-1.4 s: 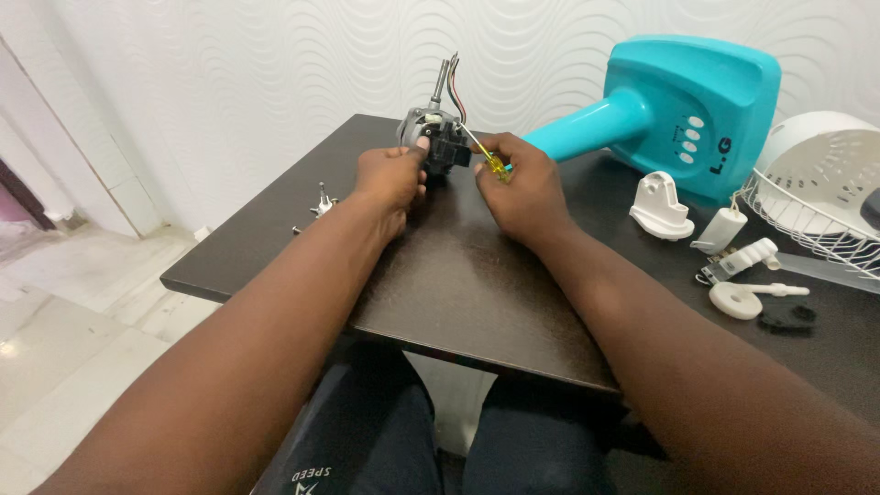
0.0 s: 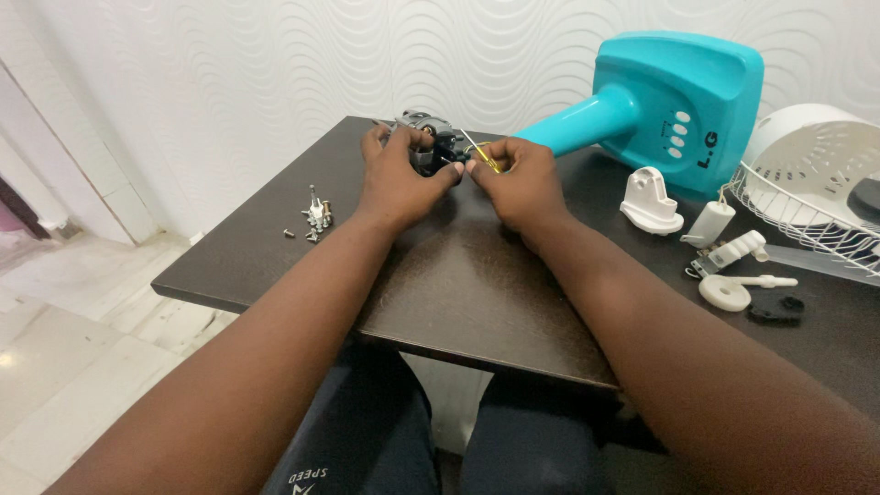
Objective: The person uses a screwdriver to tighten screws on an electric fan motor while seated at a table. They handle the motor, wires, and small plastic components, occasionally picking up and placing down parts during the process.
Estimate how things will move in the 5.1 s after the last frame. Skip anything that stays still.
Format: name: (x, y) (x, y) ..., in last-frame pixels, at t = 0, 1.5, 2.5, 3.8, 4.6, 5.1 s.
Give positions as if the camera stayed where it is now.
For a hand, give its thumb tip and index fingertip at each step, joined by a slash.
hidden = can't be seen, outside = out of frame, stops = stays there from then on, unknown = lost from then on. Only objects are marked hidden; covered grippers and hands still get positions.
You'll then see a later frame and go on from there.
grey metal fan motor with black gearbox and wires: (430, 140) (442, 150) (443, 150) (443, 154) (431, 148) (419, 144)
left hand: (457, 171)/(423, 140) (467, 196)/(424, 159) (471, 205)/(440, 153) (472, 205)/(446, 150) (455, 190)/(425, 142) (445, 183)/(412, 138)
right hand: (471, 166)/(477, 164) (473, 155)/(480, 149) (473, 161)/(470, 153) (476, 155)/(481, 153) (469, 144)/(481, 142) (483, 153)/(481, 153)

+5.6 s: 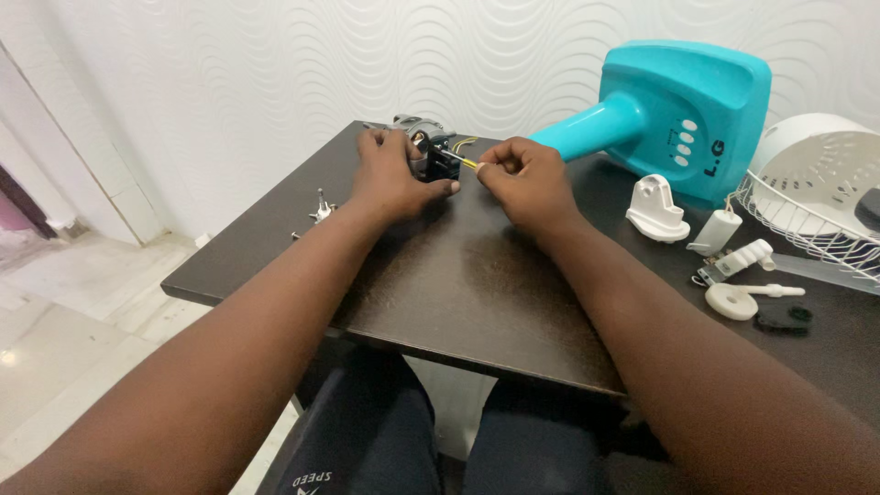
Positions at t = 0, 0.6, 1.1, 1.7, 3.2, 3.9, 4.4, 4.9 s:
right hand: (483, 168)/(486, 167) (477, 169)/(483, 160) (474, 168)/(480, 157) (471, 170)/(477, 150) (471, 169)/(495, 159) (474, 167)/(488, 163) (474, 163)/(492, 173) (478, 165)/(499, 189)

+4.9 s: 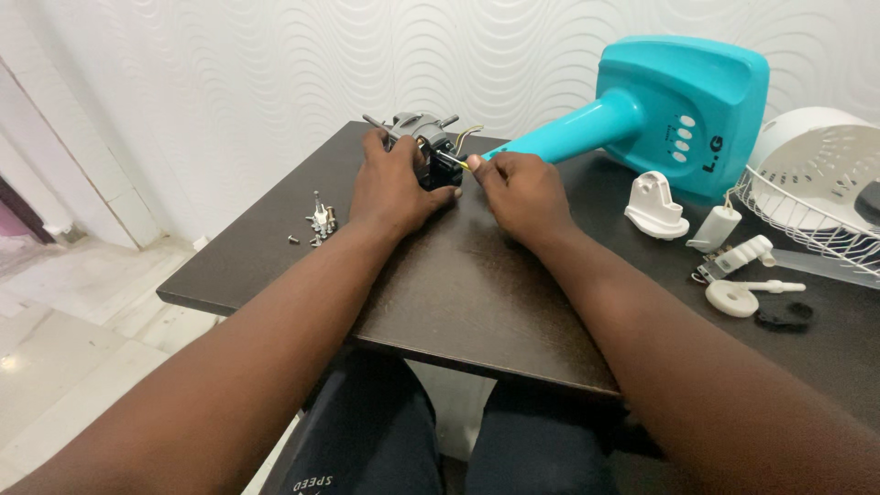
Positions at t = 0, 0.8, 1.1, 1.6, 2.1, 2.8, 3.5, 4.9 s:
left hand: (453, 195)/(413, 164) (456, 196)/(412, 166) (449, 198)/(412, 167) (432, 185)/(415, 168) (435, 176)/(417, 167) (435, 180)/(419, 174) stops
right hand: (473, 167)/(494, 190) (469, 169)/(486, 178) (470, 175)/(490, 164) (465, 165)/(485, 173) (468, 179)/(494, 165) (469, 167)/(495, 196) (472, 161)/(482, 199) (470, 164)/(481, 196)

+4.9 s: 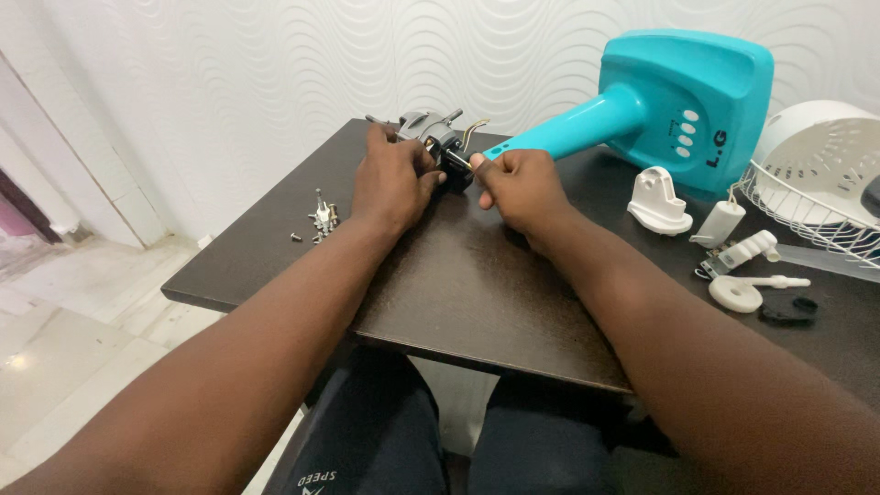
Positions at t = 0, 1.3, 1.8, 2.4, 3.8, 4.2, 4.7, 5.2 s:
yellow-handled screwdriver: (469, 165) (478, 167) (469, 162) (467, 163) (485, 170) (475, 179) (469, 192) (470, 178)
left hand: (441, 179)/(425, 173) (442, 179)/(425, 172) (442, 179)/(426, 174) (442, 177)/(426, 167) (404, 167)/(403, 150) stops
right hand: (472, 160)/(483, 192) (471, 174)/(490, 168) (472, 162)/(485, 170) (470, 160)/(475, 190) (490, 179)/(487, 164) (481, 185)/(482, 176) (475, 191)/(476, 186) (479, 183)/(474, 174)

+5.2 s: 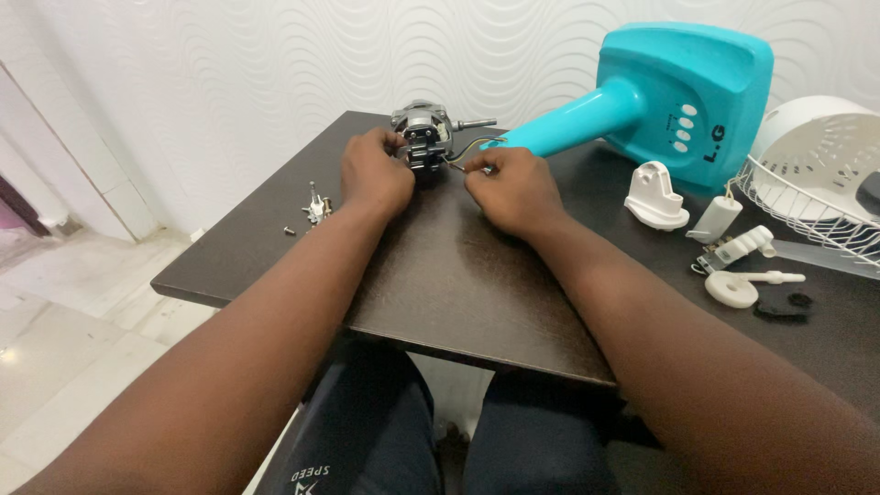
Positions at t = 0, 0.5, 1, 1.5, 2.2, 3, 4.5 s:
yellow-handled screwdriver: (466, 172) (470, 170) (474, 165) (477, 164) (476, 163) (486, 171) (520, 210)
left hand: (400, 160)/(398, 146) (440, 146)/(395, 141) (421, 136)/(395, 147) (414, 133)/(389, 125) (412, 140)/(394, 155) (431, 153)/(415, 141) (424, 154)/(413, 138)
right hand: (475, 177)/(470, 168) (477, 175)/(480, 166) (479, 173)/(483, 167) (480, 171)/(484, 165) (480, 169)/(484, 166) (491, 184)/(498, 176) (514, 184)/(527, 202)

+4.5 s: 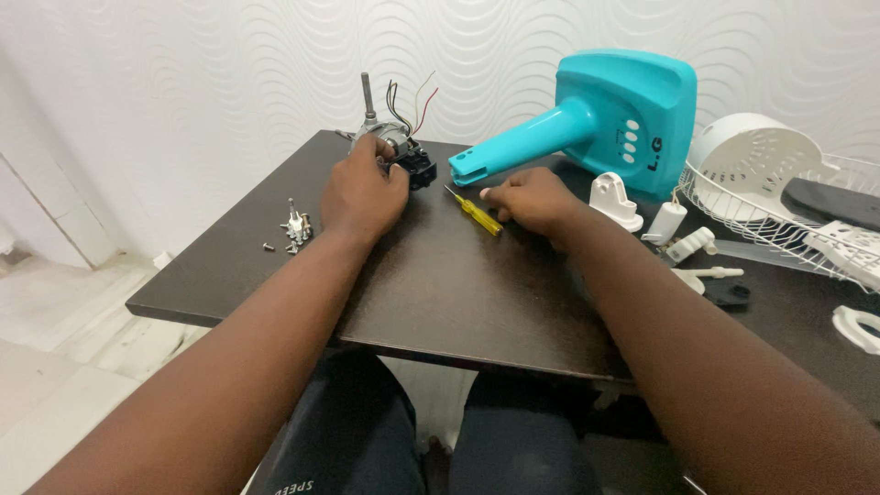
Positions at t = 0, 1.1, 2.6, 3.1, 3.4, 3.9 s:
round white plastic gear: (689, 282) (689, 282) (656, 273) (586, 187) (501, 172) (443, 159)
left hand: (396, 167)/(385, 153) (465, 203)/(461, 189) (644, 285)/(632, 264) (596, 206)/(585, 171) (507, 188)/(491, 157) (452, 175)/(433, 140)
right hand: (482, 195)/(495, 212) (517, 217)/(533, 223) (501, 225)/(514, 196) (495, 205)/(511, 182) (508, 218)/(522, 218) (482, 201)/(501, 188)

